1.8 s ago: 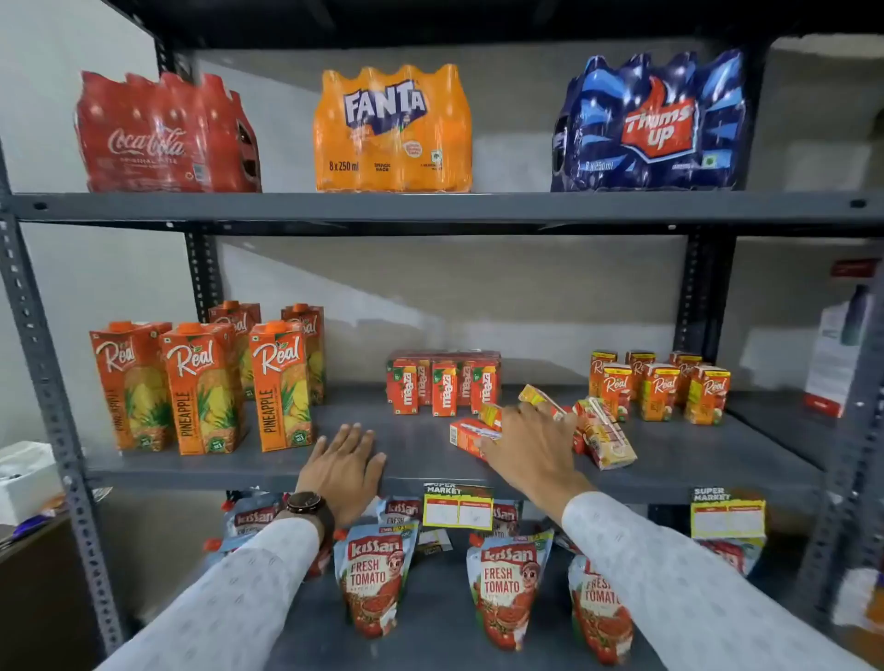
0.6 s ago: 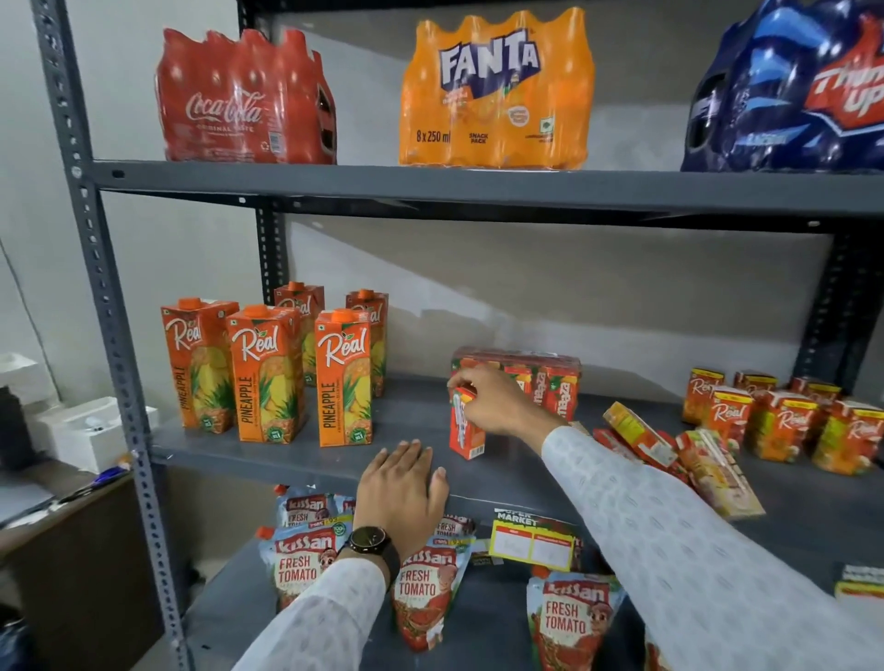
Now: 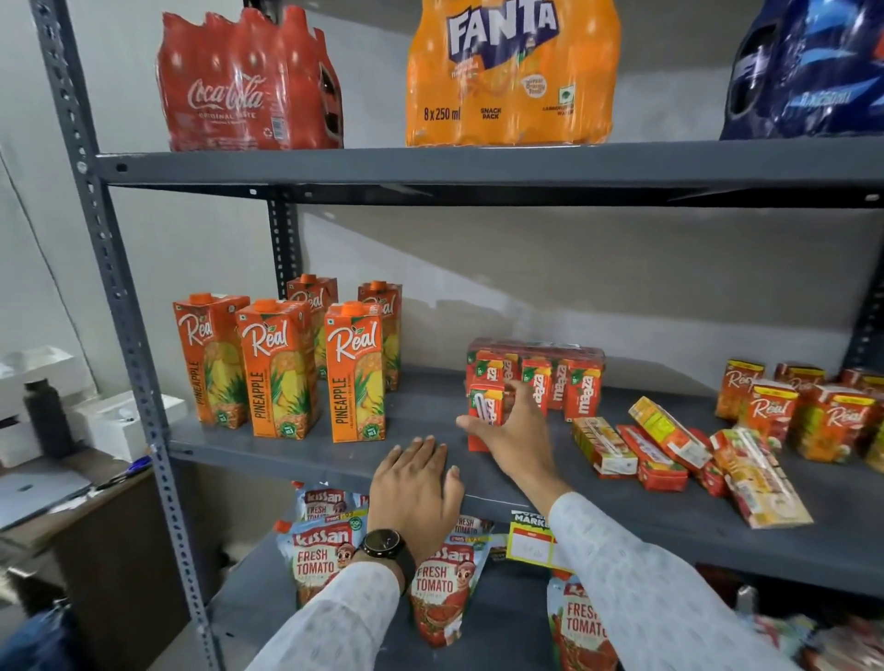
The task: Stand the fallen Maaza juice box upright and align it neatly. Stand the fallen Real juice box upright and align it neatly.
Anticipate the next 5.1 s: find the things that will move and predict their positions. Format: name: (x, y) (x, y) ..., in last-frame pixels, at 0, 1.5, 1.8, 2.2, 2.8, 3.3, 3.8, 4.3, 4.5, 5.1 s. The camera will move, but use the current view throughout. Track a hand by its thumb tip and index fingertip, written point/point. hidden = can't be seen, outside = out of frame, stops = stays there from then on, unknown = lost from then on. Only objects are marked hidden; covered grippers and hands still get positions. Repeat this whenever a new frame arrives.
small orange Real juice box: (604, 445) (604, 445) (604, 445) (593, 448) (715, 395) outside outside outside outside outside
left hand: (451, 468)/(440, 447) (450, 466)/(441, 447) (449, 468)/(440, 447) (551, 482)/(533, 453) stops
right hand: (460, 416)/(499, 382) (486, 414)/(504, 377) (575, 436)/(604, 425) (574, 469)/(617, 440) (697, 395)/(692, 350) outside outside outside outside outside

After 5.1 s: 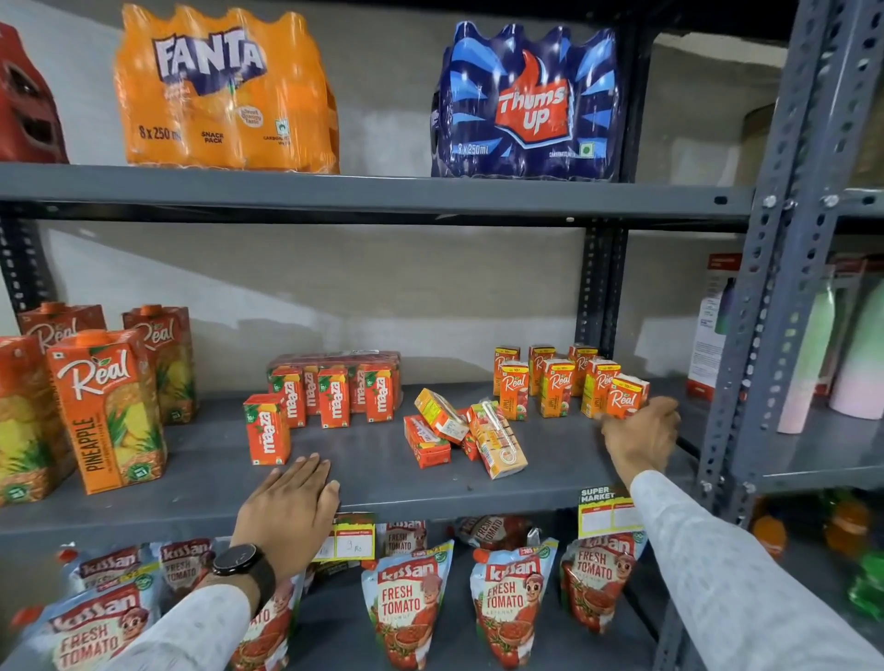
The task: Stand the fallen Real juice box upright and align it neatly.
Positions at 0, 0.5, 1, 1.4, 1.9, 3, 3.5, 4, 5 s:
small orange Real juice box: (442, 415) (442, 415) (442, 415) (433, 414) (469, 360) (582, 411) (583, 410) (586, 414) (573, 421)
right hand: (593, 420)/(648, 411) (609, 409)/(652, 402) (429, 392)/(457, 386) (424, 430)/(460, 412) (464, 364)/(482, 347) (593, 406)/(572, 406) (576, 362)/(596, 373) (567, 386)/(589, 375) (531, 379)/(523, 367)

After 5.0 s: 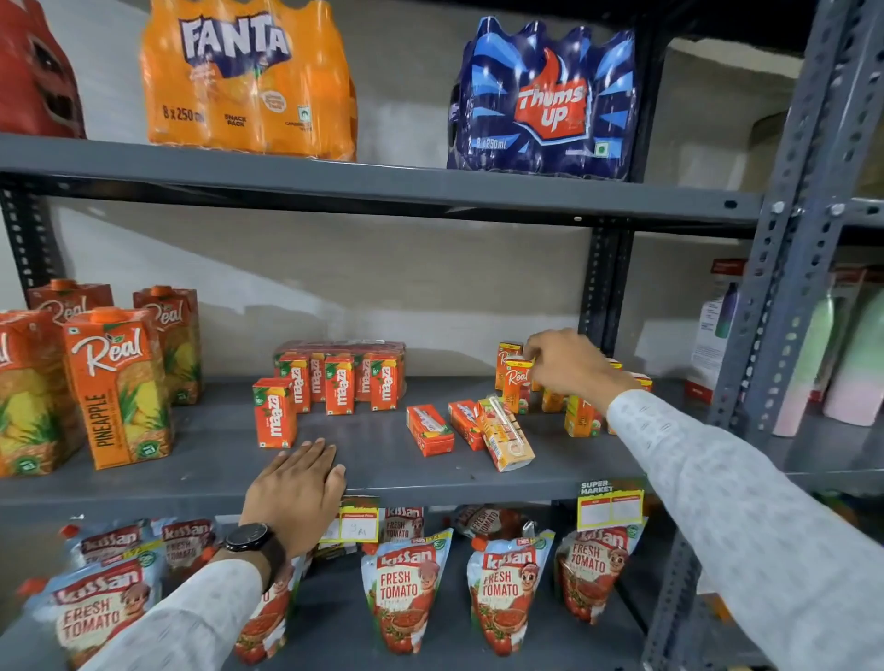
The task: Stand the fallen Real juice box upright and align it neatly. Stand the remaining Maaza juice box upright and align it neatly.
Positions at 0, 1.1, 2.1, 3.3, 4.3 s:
red Maaza juice box: (430, 429) (430, 429) (430, 429) (423, 435) (336, 407)
small orange Real juice box: (504, 433) (536, 410) stops
left hand: (336, 466)/(330, 443) (334, 465)/(328, 442) (335, 466)/(328, 442) (315, 479)/(303, 451) (316, 479)/(306, 453)
right hand: (534, 374)/(526, 362) (520, 392)/(539, 383) (533, 388)/(540, 366) (391, 441)/(425, 418) (317, 424)/(355, 382)

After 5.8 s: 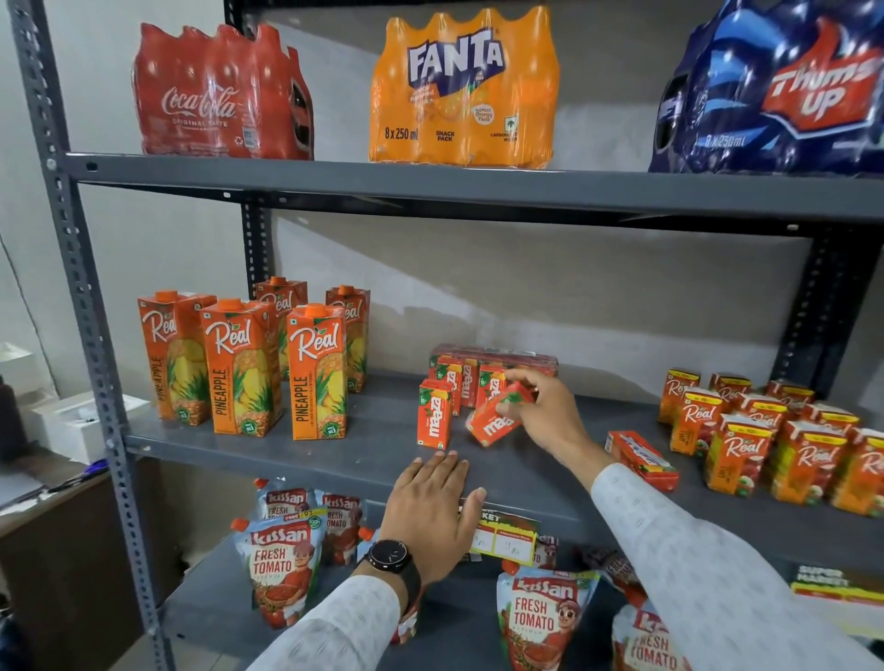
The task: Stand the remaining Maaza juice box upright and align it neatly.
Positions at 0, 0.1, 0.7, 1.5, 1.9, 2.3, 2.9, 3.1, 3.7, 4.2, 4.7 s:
red Maaza juice box: (642, 459) (642, 459) (642, 459) (588, 460) (565, 430) (553, 429) (547, 430) (548, 430) (538, 428) stops
left hand: (479, 489)/(464, 458) (480, 489)/(465, 458) (479, 489)/(463, 458) (479, 489)/(464, 460) (480, 490)/(464, 458) (479, 488)/(464, 459) (479, 487)/(464, 459) (480, 489)/(466, 460) (479, 487)/(465, 461) (479, 488)/(465, 460) (430, 425)/(394, 382)
right hand: (496, 408)/(504, 376) (487, 398)/(502, 357) (523, 401)/(527, 370) (591, 470)/(622, 462) (575, 436)/(569, 405) (551, 417)/(551, 371) (525, 428)/(570, 400) (516, 430)/(570, 402) (533, 436)/(549, 408) (536, 435)/(555, 402) (540, 438)/(562, 399)

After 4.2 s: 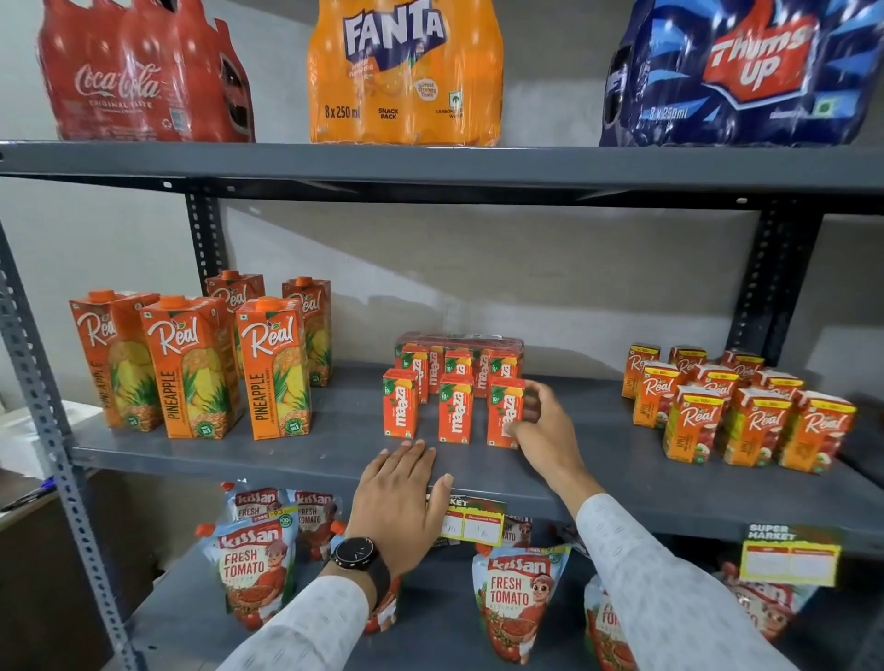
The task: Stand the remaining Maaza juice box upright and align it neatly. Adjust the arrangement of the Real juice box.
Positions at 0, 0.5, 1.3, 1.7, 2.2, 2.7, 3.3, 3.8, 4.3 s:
red Maaza juice box: (399, 404) (399, 404) (421, 411) (420, 417) (405, 438) stops
red Maaza juice box: (456, 408) (456, 408) (455, 413) (453, 418) (443, 440) stops
red Maaza juice box: (504, 411) (504, 414) (488, 416) (488, 420) (481, 444) stops
small orange Real juice box: (816, 432) (816, 432) (816, 432) (816, 432) (816, 432) (816, 432) (833, 432) (798, 432) (784, 433)
left hand: (445, 475)/(432, 448) (395, 416)/(356, 375) (420, 424)/(414, 395) (422, 428)/(415, 402) (407, 450)/(405, 422) (369, 444)/(362, 412) (706, 432)/(679, 394) (707, 438)/(684, 408) (729, 438)/(698, 408)
right hand: (502, 418)/(519, 384) (506, 421)/(526, 381) (488, 419)/(501, 390) (487, 426)/(498, 396) (479, 446)/(491, 416) (509, 452)/(541, 405) (831, 437)/(871, 399) (800, 425)/(810, 413) (789, 427)/(789, 406)

